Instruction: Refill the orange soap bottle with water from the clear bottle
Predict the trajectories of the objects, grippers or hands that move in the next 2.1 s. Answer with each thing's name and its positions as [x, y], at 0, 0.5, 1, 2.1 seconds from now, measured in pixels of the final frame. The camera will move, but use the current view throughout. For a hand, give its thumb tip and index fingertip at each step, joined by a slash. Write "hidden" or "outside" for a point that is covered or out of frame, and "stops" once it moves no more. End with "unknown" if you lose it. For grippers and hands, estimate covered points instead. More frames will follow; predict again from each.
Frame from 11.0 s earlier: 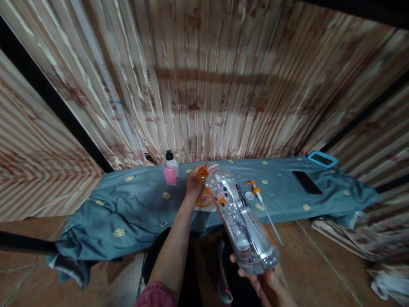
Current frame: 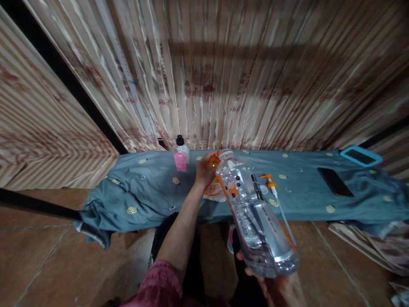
right hand: [281, 275]/[266, 232] [281, 277]/[266, 230] [281, 278]/[263, 237] [281, 270]/[256, 234]

